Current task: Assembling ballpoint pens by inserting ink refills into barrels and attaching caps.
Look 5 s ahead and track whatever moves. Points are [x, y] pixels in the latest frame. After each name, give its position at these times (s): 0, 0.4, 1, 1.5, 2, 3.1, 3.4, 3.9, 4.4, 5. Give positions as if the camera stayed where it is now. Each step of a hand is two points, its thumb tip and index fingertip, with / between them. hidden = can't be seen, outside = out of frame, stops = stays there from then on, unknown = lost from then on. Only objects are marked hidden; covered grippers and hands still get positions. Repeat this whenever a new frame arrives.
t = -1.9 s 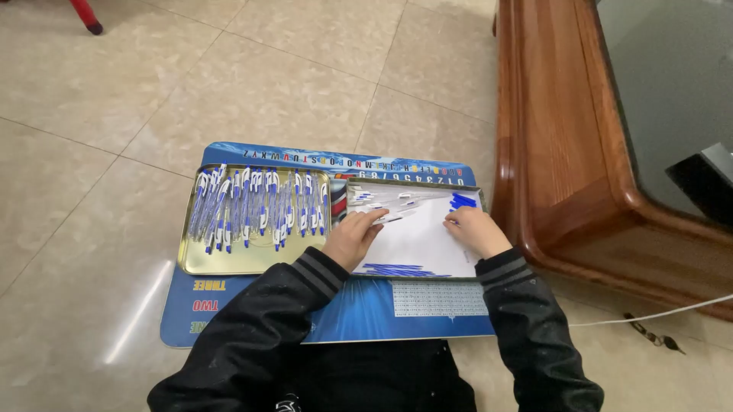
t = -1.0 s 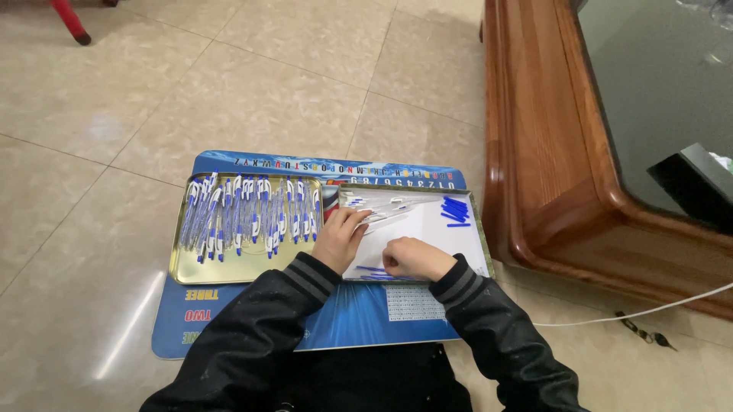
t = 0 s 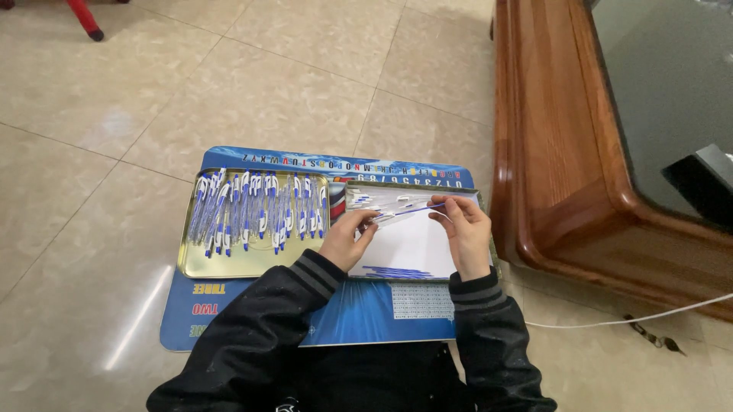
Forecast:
clear pen barrel with white clip: [370, 219] [373, 222] [375, 221] [372, 231] [370, 228] [375, 233] [374, 239] [375, 233] [371, 232] [377, 224]
thin blue ink refill: [419, 208] [408, 238] [413, 226] [417, 215] [404, 217] hidden hidden hidden hidden hidden
blue pen cap: [466, 225] [466, 225] [466, 225] [466, 225] [466, 225] [425, 231] [404, 236] [395, 230] [392, 227] [390, 221]
left hand: [376, 227]/[377, 215] [379, 227]/[380, 217] [380, 231]/[392, 216] [385, 233]/[386, 225] [385, 230]/[384, 222] [387, 233]/[390, 226] [391, 239]/[394, 233] [388, 235]/[393, 228] [387, 233]/[387, 226] [378, 229]/[380, 216]
right hand: [451, 200]/[444, 197] [406, 233]/[398, 219] [414, 219]/[404, 216] [405, 222]/[402, 215] [386, 227]/[386, 218] [405, 229]/[408, 221] [393, 235]/[395, 231] [399, 229]/[395, 224] [396, 225]/[397, 216] [393, 225]/[392, 212]

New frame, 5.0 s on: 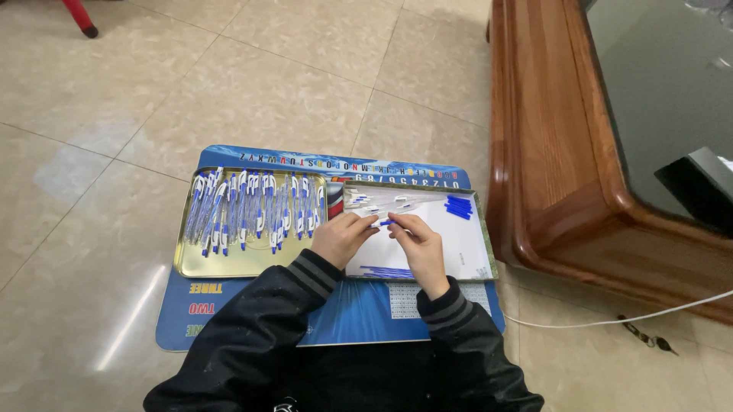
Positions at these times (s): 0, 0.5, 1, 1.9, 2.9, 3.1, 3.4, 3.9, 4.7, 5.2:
clear pen barrel with white clip: [373, 224] [372, 245] [216, 184] hidden hidden hidden hidden hidden hidden hidden
blue pen cap: [387, 222] [391, 243] hidden hidden hidden hidden hidden hidden hidden hidden
clear pen barrel with white clip: hidden hidden hidden hidden hidden hidden [359, 221] [377, 242] [381, 238] [382, 239]
left hand: [375, 229]/[377, 217] [375, 251]/[376, 240] [227, 189]/[218, 188] [388, 244]/[386, 243] [386, 243]/[383, 242] [383, 235]/[378, 237] [371, 215]/[376, 212] [389, 242]/[392, 235] stops
right hand: [390, 226]/[389, 212] [424, 232]/[431, 194] [425, 225]/[439, 194] [454, 261]/[453, 258] [406, 213]/[400, 210] [408, 210]/[405, 204] [385, 239]/[379, 227] [451, 255]/[445, 249] [471, 276]/[465, 273] [472, 272]/[461, 266]

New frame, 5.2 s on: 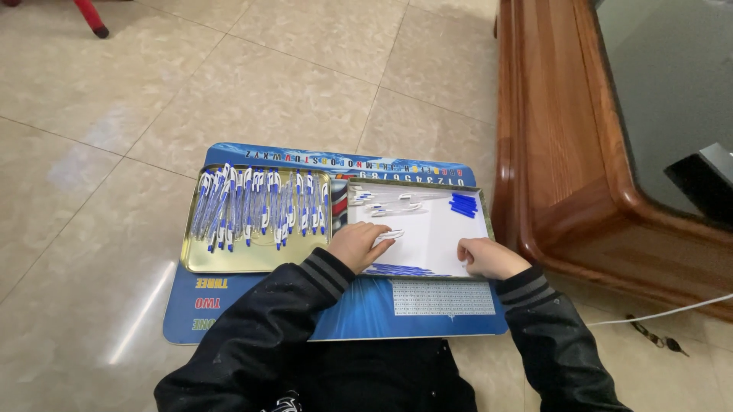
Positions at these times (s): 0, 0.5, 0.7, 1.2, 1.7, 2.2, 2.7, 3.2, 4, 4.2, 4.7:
clear pen barrel with white clip: [384, 236] [384, 238] [384, 236] [379, 232] [376, 231] [382, 236] [388, 237] [382, 225] [424, 221] [426, 225] [374, 212]
thin blue ink refill: hidden hidden hidden hidden hidden hidden [397, 237] [407, 232] [474, 212] [457, 220] hidden
left hand: [391, 241]/[389, 230] [395, 243]/[397, 230] [395, 241]/[395, 229] [392, 237]/[391, 226] [390, 234]/[386, 224] [390, 240]/[388, 230] [388, 244]/[397, 229] [387, 230]/[392, 220] [438, 226]/[439, 217] [436, 228]/[438, 219] [389, 211]/[391, 202]
right hand: [474, 269]/[463, 263] [411, 238]/[407, 230] [403, 234]/[400, 230] [399, 233]/[397, 229] [389, 269]/[392, 259] [389, 277]/[390, 276] [403, 244]/[398, 240] [420, 243]/[417, 242] [471, 213]/[473, 207] [447, 223]/[448, 215] [455, 187]/[452, 185]

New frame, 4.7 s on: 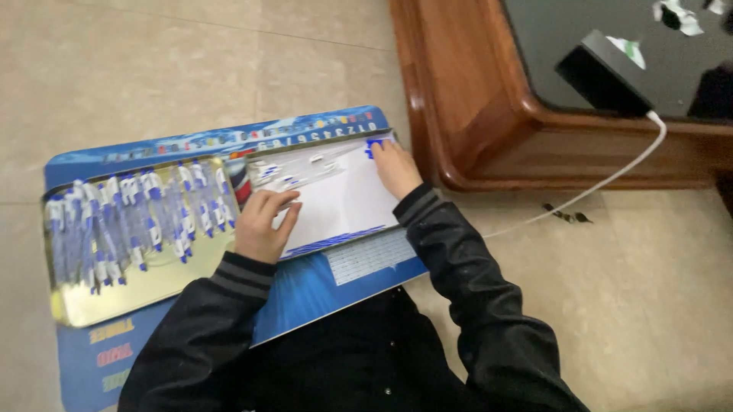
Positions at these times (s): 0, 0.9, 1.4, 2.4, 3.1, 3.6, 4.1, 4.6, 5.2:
clear pen barrel with white clip: [282, 207] [308, 207] [317, 215] [319, 214] [318, 213] [319, 215] [318, 207] [319, 192] [323, 207]
blue pen cap: hidden [327, 204] [340, 208] [337, 208] [332, 210] [338, 205] [336, 197] [334, 190] [340, 199]
left hand: [299, 203]/[298, 193] [322, 205]/[321, 197] [330, 215]/[329, 209] [329, 216]/[326, 209] [328, 215]/[324, 209] [327, 215]/[330, 207] [323, 214]/[324, 209] [314, 202]/[313, 185] [328, 211]/[320, 200]
right hand: [380, 157]/[377, 155] [331, 212]/[320, 204] [347, 208]/[342, 200] [343, 200]/[341, 201] [335, 203]/[332, 201] [331, 206]/[329, 202] [319, 218]/[318, 196] [339, 201]/[337, 180] [331, 219]/[320, 196]

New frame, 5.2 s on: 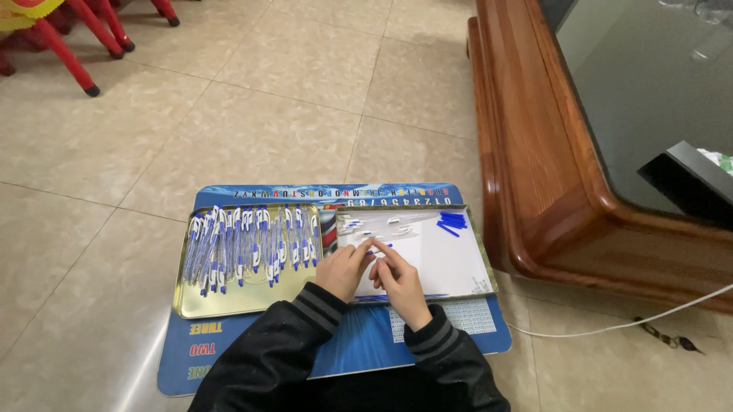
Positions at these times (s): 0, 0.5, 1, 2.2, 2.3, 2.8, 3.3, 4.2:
left hand: [376, 256]/[370, 246] [371, 250]/[361, 244] [370, 252]/[359, 243] [335, 235]/[334, 225] [343, 242]/[345, 232] [353, 250]/[357, 243] [353, 251]/[357, 245] [371, 264]/[370, 259]
right hand: [380, 263]/[371, 241] [386, 260]/[382, 233] [389, 261]/[382, 236] [458, 278]/[461, 278] [462, 278]/[468, 274] [416, 256]/[417, 255] [403, 297]/[404, 293] [449, 260]/[454, 262]

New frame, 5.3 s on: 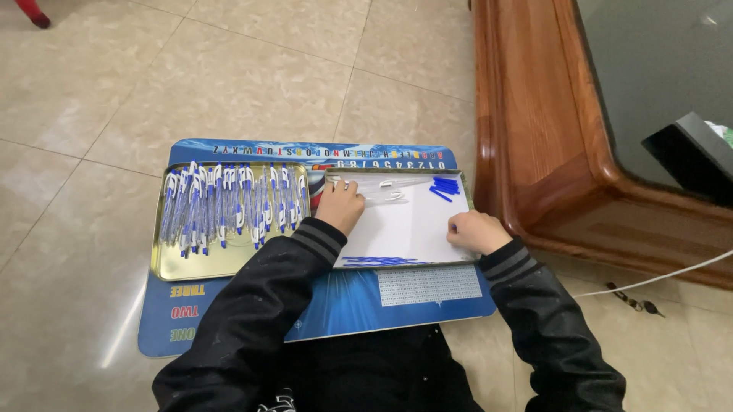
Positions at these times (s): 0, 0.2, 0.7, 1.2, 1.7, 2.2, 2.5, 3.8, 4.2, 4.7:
clear pen barrel with white clip: hidden hidden hidden [370, 197] [374, 194] [358, 207] [358, 210] [354, 208] [359, 215] [357, 214]
thin blue ink refill: hidden hidden hidden hidden hidden hidden hidden [425, 200] [401, 203] [401, 202]
left hand: [356, 199]/[356, 200] [352, 202]/[351, 204] [347, 204]/[345, 204] [357, 202]/[353, 198] [360, 209]/[367, 191] [367, 211]/[364, 203] [367, 213]/[363, 204] [358, 208]/[362, 197] [370, 216]/[371, 208] [369, 216]/[369, 210]
right hand: [448, 236]/[455, 242] [443, 233]/[448, 235] [410, 220]/[410, 216] [400, 184]/[396, 181] [395, 175]/[391, 171] [372, 199]/[377, 192] [365, 201]/[370, 194] [439, 172]/[422, 172] [420, 187]/[401, 199] [425, 182]/[407, 198]

